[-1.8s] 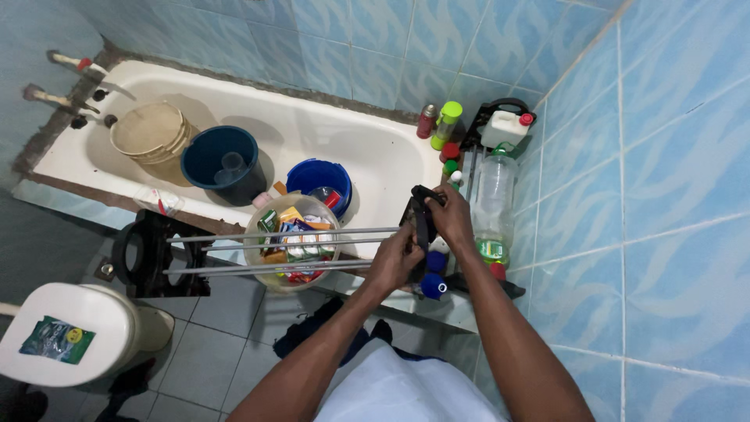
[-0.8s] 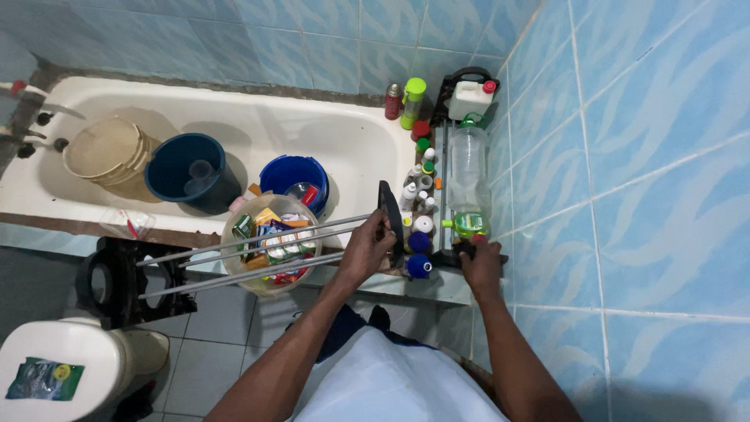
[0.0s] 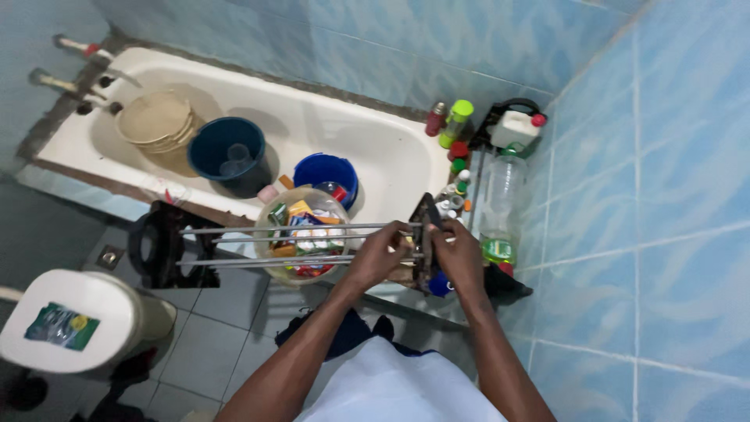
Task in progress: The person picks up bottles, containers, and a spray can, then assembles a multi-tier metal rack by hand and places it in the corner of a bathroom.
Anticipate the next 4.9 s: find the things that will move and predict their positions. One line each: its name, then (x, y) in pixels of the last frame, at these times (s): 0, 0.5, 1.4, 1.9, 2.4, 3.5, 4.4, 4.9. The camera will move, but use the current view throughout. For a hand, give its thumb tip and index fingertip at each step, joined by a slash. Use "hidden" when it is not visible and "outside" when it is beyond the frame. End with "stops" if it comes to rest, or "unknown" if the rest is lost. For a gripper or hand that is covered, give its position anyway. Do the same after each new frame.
metal rod rack tier with black plastic ends: (293, 246) (300, 246) (312, 231) (313, 230) (313, 230) (313, 230) (313, 221) (337, 210)
left hand: (407, 244)/(405, 232) (161, 258)/(128, 255) (214, 243)/(172, 224) (378, 296)/(376, 276) (376, 300)/(372, 292) (241, 321)/(240, 313) (198, 244)/(194, 242) (202, 207)/(205, 209)
right hand: (432, 226)/(439, 227) (428, 232)/(439, 236) (478, 232)/(475, 237) (500, 292)/(516, 279) (516, 285)/(514, 287) (322, 294)/(322, 270) (476, 216)/(470, 216) (482, 234)/(485, 236)

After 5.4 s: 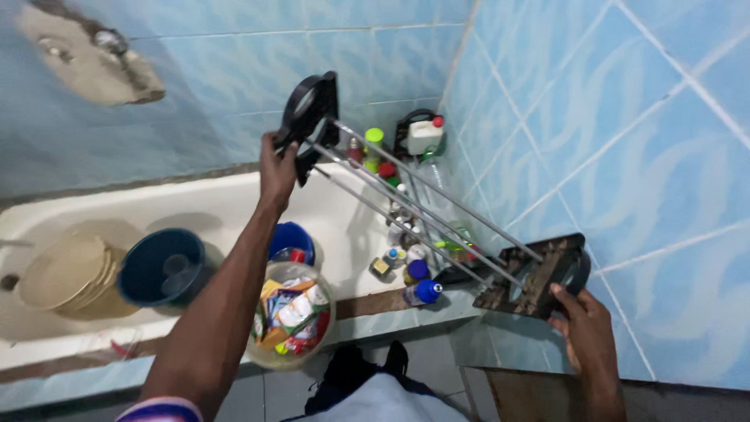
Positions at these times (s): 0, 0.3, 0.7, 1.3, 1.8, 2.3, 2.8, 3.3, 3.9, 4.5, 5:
metal rod rack tier with black plastic ends: (420, 211) (463, 185) (470, 138) (465, 126) (462, 120) (462, 117) (470, 120) (471, 113) (469, 102) stops
left hand: (292, 145)/(284, 137) (365, 82)/(364, 79) (394, 58)/(393, 44) (402, 61)/(402, 45) (405, 61)/(403, 47) (407, 62)/(403, 44) (413, 59)/(402, 38) (475, 214)/(474, 180) (488, 210)/(494, 193) stops
right hand: (556, 288)/(551, 284) (563, 298)/(556, 294) (516, 259)/(521, 248) (490, 240)/(493, 236) (494, 225)/(501, 216) (498, 225)/(501, 215) (500, 221)/(501, 215) (495, 215)/(499, 214) (522, 207)/(548, 190) (528, 200)/(527, 184) (526, 202)/(528, 185)

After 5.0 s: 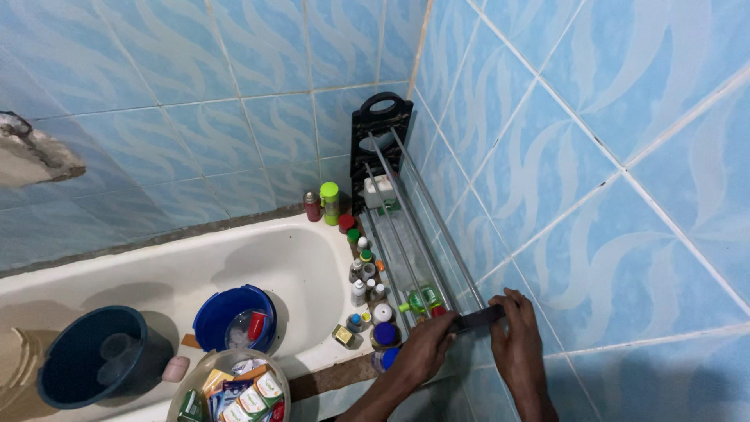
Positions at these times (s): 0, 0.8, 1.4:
left hand: (453, 338)/(458, 319) (443, 340)/(442, 321) (438, 340)/(437, 326)

